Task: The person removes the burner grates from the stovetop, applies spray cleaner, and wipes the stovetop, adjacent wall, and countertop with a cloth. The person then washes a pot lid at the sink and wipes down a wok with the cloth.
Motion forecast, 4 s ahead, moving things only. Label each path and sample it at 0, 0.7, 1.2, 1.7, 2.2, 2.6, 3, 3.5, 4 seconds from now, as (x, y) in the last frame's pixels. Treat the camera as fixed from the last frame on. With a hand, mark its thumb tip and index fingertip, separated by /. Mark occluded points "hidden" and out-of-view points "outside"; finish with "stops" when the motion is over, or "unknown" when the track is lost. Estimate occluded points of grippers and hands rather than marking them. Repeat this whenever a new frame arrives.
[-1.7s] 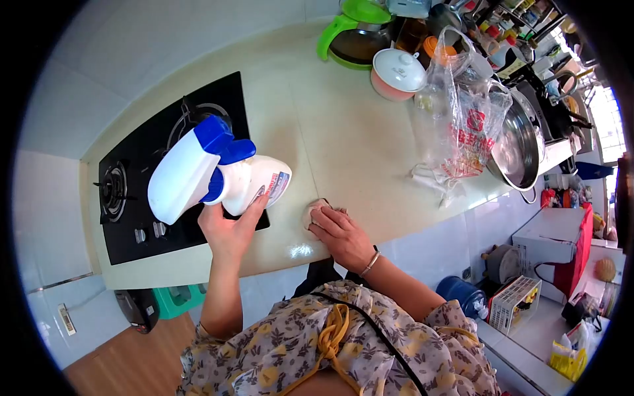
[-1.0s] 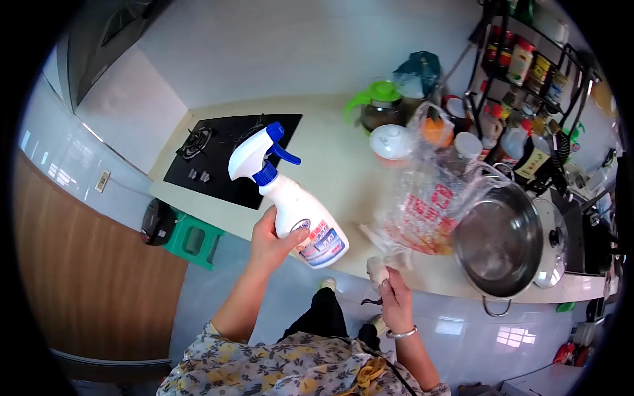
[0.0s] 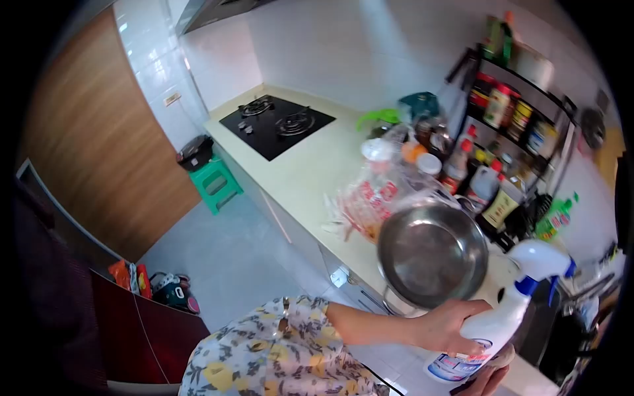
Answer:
white spray bottle with blue trigger: (498, 319) (542, 294) (549, 308) (524, 312) (523, 325) (518, 335) (521, 329) (521, 327) (519, 345)
beige cleaning cloth: (503, 357) (534, 344) (536, 331) (537, 320) (511, 323) (528, 325) (510, 328) (549, 328) (520, 323)
left hand: (474, 354)/(490, 318) (549, 323)/(551, 294) (560, 323)/(557, 302) (533, 320)/(529, 311) (531, 328)/(532, 319) (527, 337)/(527, 322) (529, 332)/(529, 320) (529, 334)/(530, 324) (523, 347)/(531, 335)
right hand: (496, 361)/(502, 352) (537, 345)/(532, 346) (505, 335)/(506, 330) (540, 319)/(536, 317) (514, 324)/(514, 322) (531, 324)/(529, 325) (510, 329)/(511, 324) (551, 323)/(550, 319) (524, 317)/(521, 315)

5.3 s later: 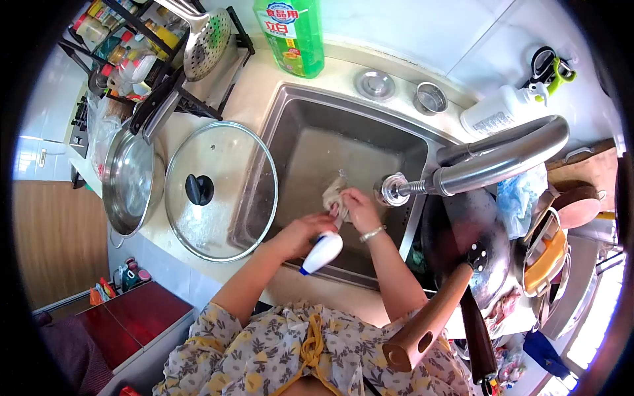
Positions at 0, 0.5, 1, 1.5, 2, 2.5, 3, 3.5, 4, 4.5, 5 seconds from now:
white spray bottle with blue trigger: (324, 247) (337, 240) (345, 38) (338, 34) (329, 47) stops
beige cleaning cloth: (336, 198) (353, 197) (358, 195) (348, 206) (346, 221) (354, 217) (361, 214) (370, 247) (451, 395) (512, 194) (498, 187)
glass pot lid with black knob: (217, 191) (217, 191) (217, 191) (217, 191) (217, 191) (217, 191) (217, 191) (223, 191) (279, 183) (310, 185) (328, 184)
left hand: (321, 244)/(334, 228) (330, 249)/(342, 226) (340, 57)/(333, 36) (343, 37)/(320, 25) (332, 204)/(336, 206) (352, 227)/(348, 203) (205, 199)/(185, 178) (208, 186)/(196, 171) (279, 177)/(277, 154) (315, 181)/(319, 156) (333, 182)/(336, 163)
right hand: (343, 196)/(339, 195) (349, 198)/(354, 192) (354, 210)/(354, 196) (355, 209)/(363, 195) (343, 226)/(345, 214) (364, 198)/(361, 188) (372, 185)/(364, 190) (374, 235)/(375, 233) (461, 394)/outside (515, 184)/(512, 174) (504, 175)/(503, 159)

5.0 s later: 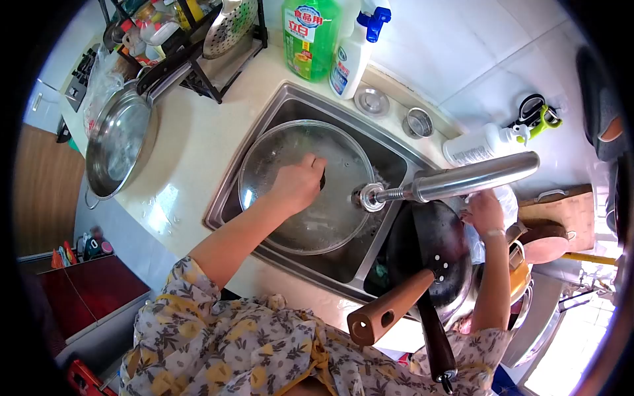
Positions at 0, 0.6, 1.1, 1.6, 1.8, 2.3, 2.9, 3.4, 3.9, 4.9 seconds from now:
beige cleaning cloth: (468, 213) (343, 296) (323, 236) (280, 229) (291, 235) hidden hidden (299, 219) (325, 218) (273, 189)
glass pot lid with black knob: (308, 185) (324, 191) (314, 182) (302, 173) (314, 184) (312, 200) (311, 194) (303, 178) (293, 171) (306, 194)
left hand: (314, 183)/(321, 166) (325, 187)/(328, 171) (299, 171)/(295, 158) (299, 191)/(295, 180) (301, 203)/(298, 192) (276, 220)/(287, 189) (271, 216)/(284, 184) (263, 212)/(270, 174) (269, 213)/(263, 171) (277, 224)/(289, 206)
right hand: (475, 202)/(476, 189) (359, 294)/(373, 287) (326, 216)/(332, 201) (277, 210)/(280, 197) (288, 218)/(286, 204) (336, 185)/(345, 182) (327, 186)/(331, 172) (299, 219)/(305, 208) (320, 213)/(331, 208) (274, 181)/(277, 172)

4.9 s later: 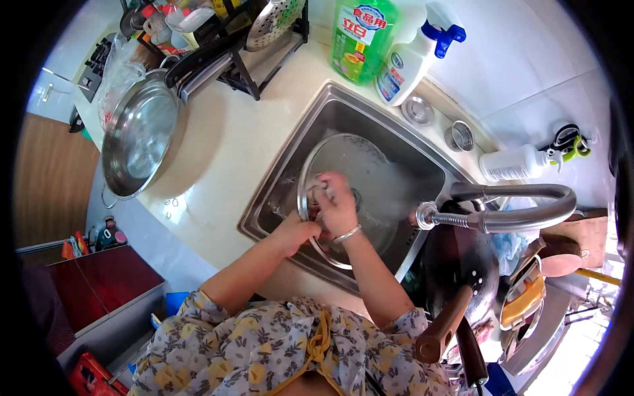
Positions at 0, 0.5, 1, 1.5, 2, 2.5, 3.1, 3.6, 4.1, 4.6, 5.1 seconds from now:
beige cleaning cloth: (317, 196) (393, 234) (421, 243) (401, 243) (393, 248) (406, 230) (455, 211) (483, 199) (486, 205) (399, 214) (291, 242)
glass pot lid with black knob: (347, 200) (377, 203) (391, 211) (364, 202) (332, 160) (271, 180) (256, 183) (236, 180) (235, 178) (234, 172) (234, 172)
left hand: (319, 232)/(331, 214) (373, 251)/(373, 217) (364, 206)/(349, 179) (379, 204)/(365, 180) (349, 189)/(340, 164) (259, 192)/(253, 167) (244, 189)/(238, 167) (217, 181)/(213, 159) (220, 179)/(216, 155) (215, 186)/(200, 159) (281, 251)/(279, 235)
right hand: (319, 188)/(322, 179) (396, 216)/(407, 198) (421, 252)/(426, 223) (416, 245)/(410, 222) (406, 223)/(395, 221) (429, 206)/(422, 207) (479, 202)/(474, 194) (507, 192)/(502, 185) (503, 194)/(497, 187) (432, 202)/(425, 199) (306, 232)/(304, 215)

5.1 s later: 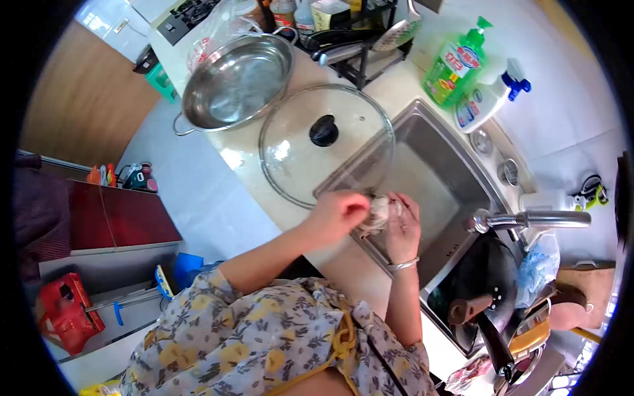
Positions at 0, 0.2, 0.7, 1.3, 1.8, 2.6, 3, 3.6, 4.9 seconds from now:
beige cleaning cloth: (374, 214) (374, 214) (274, 198) (231, 151) (318, 235) (384, 277) (388, 275) hidden hidden
left hand: (364, 218)/(365, 206) (358, 221)/(360, 203) (251, 185)/(258, 185) (202, 165)/(205, 155) (219, 186)/(225, 177) (210, 104)/(210, 99) (224, 112)/(227, 100) (304, 93)/(306, 86) (421, 155)/(445, 168)
right hand: (391, 207)/(391, 194) (394, 209)/(394, 191) (303, 195)/(307, 186) (223, 164)/(227, 154) (306, 250)/(310, 241) (378, 278)/(386, 276) (379, 279)/(388, 277) (385, 282)/(398, 279) (396, 294)/(399, 284)

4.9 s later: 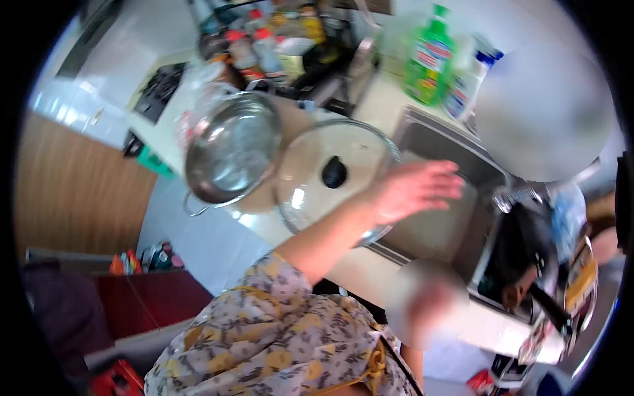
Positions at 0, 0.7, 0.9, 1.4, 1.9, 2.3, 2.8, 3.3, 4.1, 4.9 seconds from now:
beige cleaning cloth: hidden hidden hidden (139, 206) (133, 196) (123, 187) (115, 175) (128, 140) (185, 83) (176, 95)
left hand: (430, 168)/(454, 169) (222, 208)/(214, 188) (162, 189)/(155, 176) (131, 204)/(142, 189) (128, 196)/(131, 196) (120, 187)/(122, 187) (114, 181)/(116, 178) (126, 133)/(128, 126) (184, 88)/(188, 78) (176, 105)/(178, 94)
right hand: (444, 297)/(445, 287) (417, 288)/(423, 281) (332, 279)/(335, 269) (141, 191)/(147, 193) (137, 189)/(139, 184) (124, 183)/(126, 180) (115, 173)/(114, 171) (135, 137)/(134, 129) (187, 84)/(190, 75) (175, 100)/(178, 91)

